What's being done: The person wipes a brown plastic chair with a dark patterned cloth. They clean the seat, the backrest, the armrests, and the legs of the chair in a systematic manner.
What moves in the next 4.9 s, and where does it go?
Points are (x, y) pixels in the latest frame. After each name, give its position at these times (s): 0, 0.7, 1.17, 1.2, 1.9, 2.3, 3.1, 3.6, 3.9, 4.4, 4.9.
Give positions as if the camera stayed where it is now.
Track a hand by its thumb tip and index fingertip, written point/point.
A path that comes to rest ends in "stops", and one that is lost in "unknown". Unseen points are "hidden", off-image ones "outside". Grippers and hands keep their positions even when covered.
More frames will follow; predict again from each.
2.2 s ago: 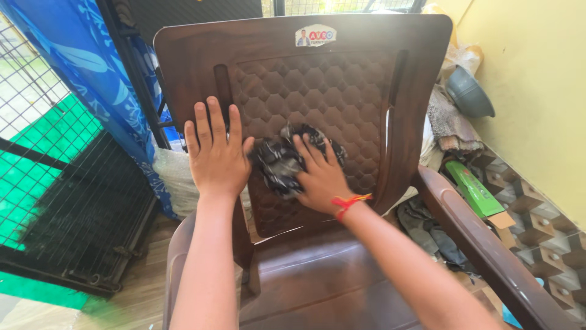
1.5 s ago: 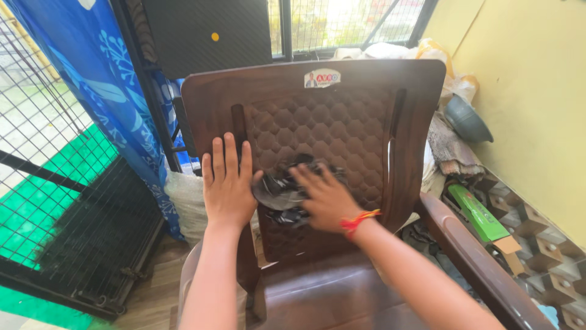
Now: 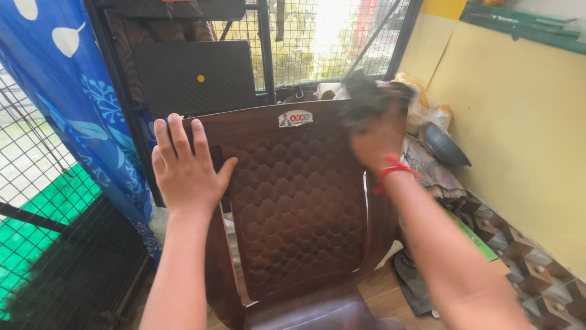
black checked cloth: (371, 99) (301, 215) (236, 173) (238, 180) (268, 212) (263, 177) (269, 168) (275, 176) (262, 180) (265, 183) (265, 194)
left hand: (230, 160)/(192, 121) (240, 212)/(215, 186) (236, 212)/(211, 190) (235, 213)/(209, 190) (248, 222)/(200, 188) (251, 221)/(206, 189) (246, 220)/(214, 192) (246, 220)/(213, 191) (246, 221)/(213, 190) (246, 222)/(215, 189) (253, 223)/(207, 189)
right hand: (349, 125)/(361, 111) (330, 228)/(325, 219) (247, 209)/(244, 185) (245, 217)/(241, 192) (284, 240)/(282, 225) (274, 205)/(269, 190) (266, 197)/(264, 169) (274, 181)/(271, 165) (275, 197)/(270, 178) (250, 188)/(255, 177) (244, 213)/(243, 188)

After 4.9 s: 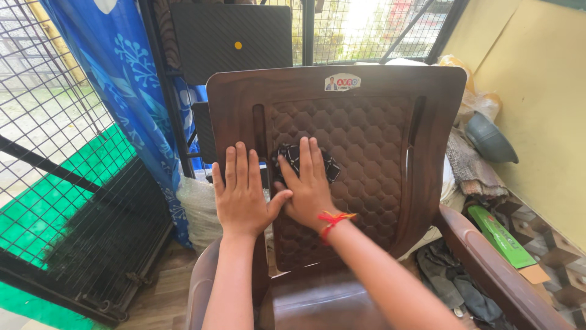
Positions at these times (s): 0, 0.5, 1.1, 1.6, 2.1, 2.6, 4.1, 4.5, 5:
black checked cloth: (305, 163) (295, 162) (305, 191) (303, 191) (313, 252) (362, 231) (292, 167) (395, 103) (280, 134)
left hand: (291, 190)/(249, 152) (291, 192)/(249, 153) (281, 184)/(250, 152) (280, 181)/(252, 154) (287, 189)/(261, 160) (283, 190)/(264, 173) (277, 191)/(256, 165) (278, 191)/(258, 165) (258, 167)/(242, 138)
right hand: (282, 179)/(284, 155) (284, 180)/(274, 160) (288, 210)/(277, 200) (286, 209)/(280, 196) (308, 273)/(303, 268) (351, 242)/(365, 227) (292, 180)/(283, 162) (382, 121)/(400, 99) (275, 156)/(263, 136)

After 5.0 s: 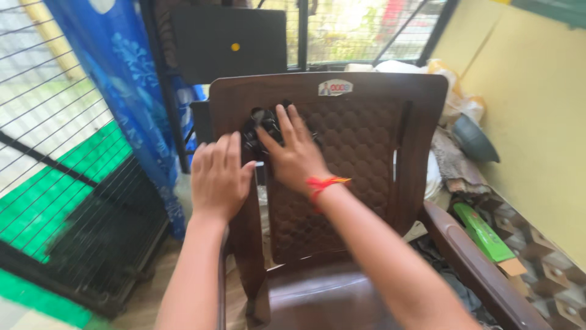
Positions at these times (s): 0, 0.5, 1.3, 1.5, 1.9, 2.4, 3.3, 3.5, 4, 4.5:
black checked cloth: (273, 131) (307, 112) (375, 142) (306, 200) (362, 184) (291, 241) (289, 251) (291, 216) (356, 186) (298, 212)
left hand: (252, 164)/(235, 135) (245, 150)/(226, 121) (268, 195)/(250, 167) (271, 195)/(251, 167) (274, 203)/(251, 169) (278, 197)/(258, 172) (275, 202)/(260, 179) (273, 203)/(262, 183) (278, 207)/(262, 184) (283, 213)/(261, 186)
right hand: (268, 153)/(256, 133) (291, 138)/(299, 110) (362, 159)/(367, 139) (297, 223)/(298, 201) (356, 205)/(355, 186) (299, 254)/(286, 245) (270, 251)/(289, 240) (269, 238)/(281, 214) (341, 195)/(356, 178) (307, 229)/(294, 219)

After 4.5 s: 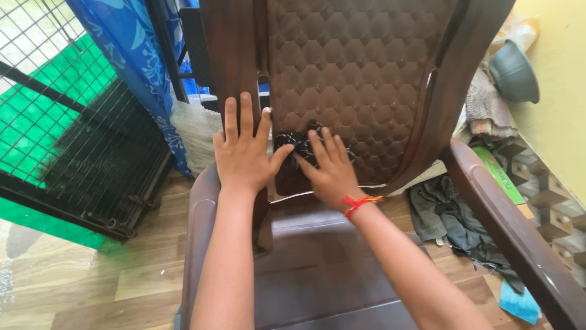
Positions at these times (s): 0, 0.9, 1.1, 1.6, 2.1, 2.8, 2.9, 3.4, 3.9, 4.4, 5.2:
black checked cloth: (307, 148) (436, 199) (474, 182) outside (436, 107) (433, 143) (430, 150) (389, 193) (402, 191) (475, 143) (482, 177)
left hand: (289, 147)/(266, 111) (326, 205)/(288, 169) (367, 203)/(334, 164) (430, 27)/outside (407, 47)/outside (388, 132)/(374, 86) (388, 133)/(376, 85) (386, 133)/(374, 88) (390, 133)/(378, 87) (456, 161)/(436, 139) (468, 176)/(442, 164)
right hand: (314, 168)/(301, 155) (437, 209)/(439, 183) (470, 190)/(478, 164) (479, 27)/outside (424, 133)/(429, 108) (410, 170)/(421, 145) (404, 176)/(417, 152) (377, 197)/(392, 198) (396, 186)/(403, 181) (457, 163)/(475, 142) (475, 196)/(490, 176)

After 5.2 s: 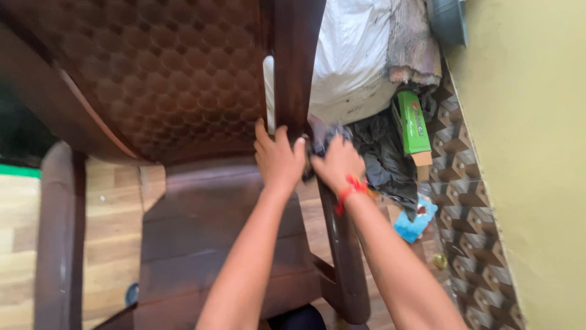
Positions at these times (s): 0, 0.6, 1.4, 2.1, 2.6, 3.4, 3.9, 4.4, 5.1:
black checked cloth: (327, 142) (338, 171) (346, 185) (348, 240) (346, 246) (341, 300) (323, 297) (313, 298) (313, 296)
left hand: (302, 141)/(284, 127) (305, 185)/(289, 168) (358, 215)/(317, 181) (360, 272)/(315, 230) (358, 282)/(310, 238) outside/(311, 303) outside/(279, 310) outside/(244, 311) outside/(245, 312)
right hand: (313, 159)/(337, 142) (318, 197)/(346, 173) (323, 204)/(345, 196) (323, 255)/(351, 244) (324, 263)/(346, 253) (322, 324)/(325, 300) (315, 317)/(315, 299) (298, 320)/(304, 295) (299, 316)/(302, 290)

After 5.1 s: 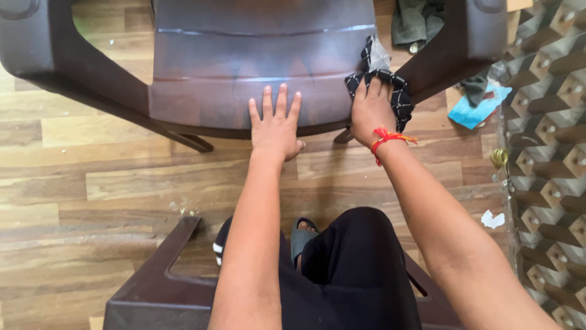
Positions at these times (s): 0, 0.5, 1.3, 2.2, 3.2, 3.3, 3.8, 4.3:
black checked cloth: (379, 84) (383, 87) (383, 85) (347, 82) (357, 44) (322, 55) (356, 41) (279, 34)
left hand: (302, 147)/(298, 94) (309, 150)/(299, 98) (308, 149)/(298, 96) (240, 133)/(240, 81) (214, 74)/(180, 27) (215, 73)/(183, 25) (215, 64)/(179, 15) (210, 56)/(179, 12)
right hand: (358, 115)/(367, 77) (362, 119)/(370, 80) (363, 114)/(370, 76) (317, 121)/(320, 84) (336, 62)/(349, 36) (289, 71)/(293, 48) (330, 31)/(360, 22) (235, 43)/(245, 24)

